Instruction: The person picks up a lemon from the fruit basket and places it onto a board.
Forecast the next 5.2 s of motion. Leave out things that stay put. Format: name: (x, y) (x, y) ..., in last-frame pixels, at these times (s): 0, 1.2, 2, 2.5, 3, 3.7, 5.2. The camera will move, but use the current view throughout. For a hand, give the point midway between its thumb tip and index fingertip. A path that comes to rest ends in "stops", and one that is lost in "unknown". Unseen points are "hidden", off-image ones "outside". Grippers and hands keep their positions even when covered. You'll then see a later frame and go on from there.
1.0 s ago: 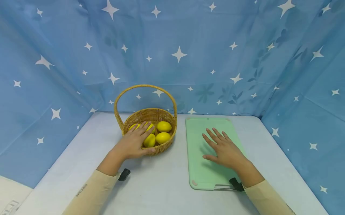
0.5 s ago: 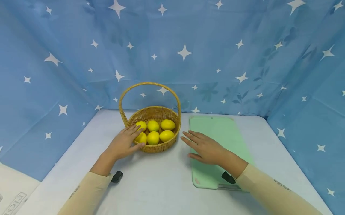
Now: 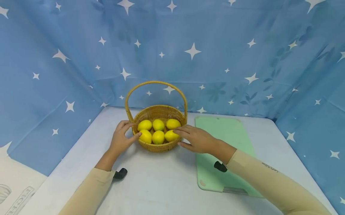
yellow lemon: (171, 136) (169, 135) (169, 135) (170, 131) (176, 130) (194, 130) (206, 121)
right hand: (179, 140) (168, 136) (168, 134) (171, 129) (177, 131) (195, 131) (208, 120)

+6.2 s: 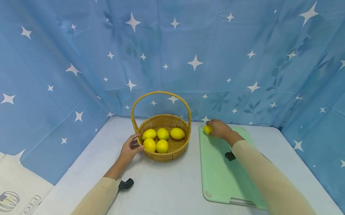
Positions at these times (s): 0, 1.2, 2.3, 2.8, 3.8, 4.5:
right hand: (211, 129) (197, 136) (172, 134) (170, 131) (174, 132) (174, 133)

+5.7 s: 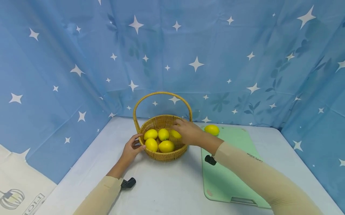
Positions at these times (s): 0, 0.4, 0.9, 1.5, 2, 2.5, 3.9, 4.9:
yellow lemon: (176, 134) (185, 132) (197, 138) (210, 140) (221, 141) (232, 139) (233, 132) (233, 132)
right hand: (180, 132) (187, 131) (199, 138) (213, 140) (224, 142) (235, 138) (236, 130) (236, 131)

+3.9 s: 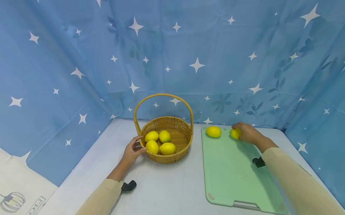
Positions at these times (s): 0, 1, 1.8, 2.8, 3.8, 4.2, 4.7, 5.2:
right hand: (238, 132) (238, 132) (217, 138) (179, 145) (170, 147) (169, 148) (171, 147) (171, 147)

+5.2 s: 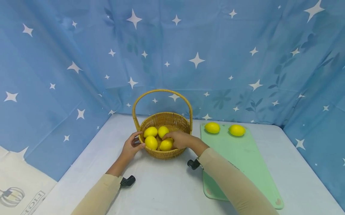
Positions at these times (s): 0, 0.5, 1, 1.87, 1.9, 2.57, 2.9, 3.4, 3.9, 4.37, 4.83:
yellow lemon: (167, 145) (167, 144) (167, 139) (182, 137) (182, 137) (200, 138) (205, 141) (212, 145) (216, 149) stops
right hand: (170, 143) (169, 142) (170, 139) (184, 138) (185, 138) (202, 139) (207, 142) (215, 146) (219, 149) stops

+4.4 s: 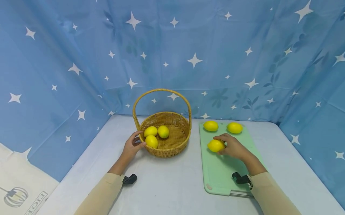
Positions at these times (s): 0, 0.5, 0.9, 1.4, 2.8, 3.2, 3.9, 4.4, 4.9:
right hand: (219, 146) (218, 146) (218, 145) (218, 144) (184, 135) (174, 137) (166, 138) (164, 138) (166, 134)

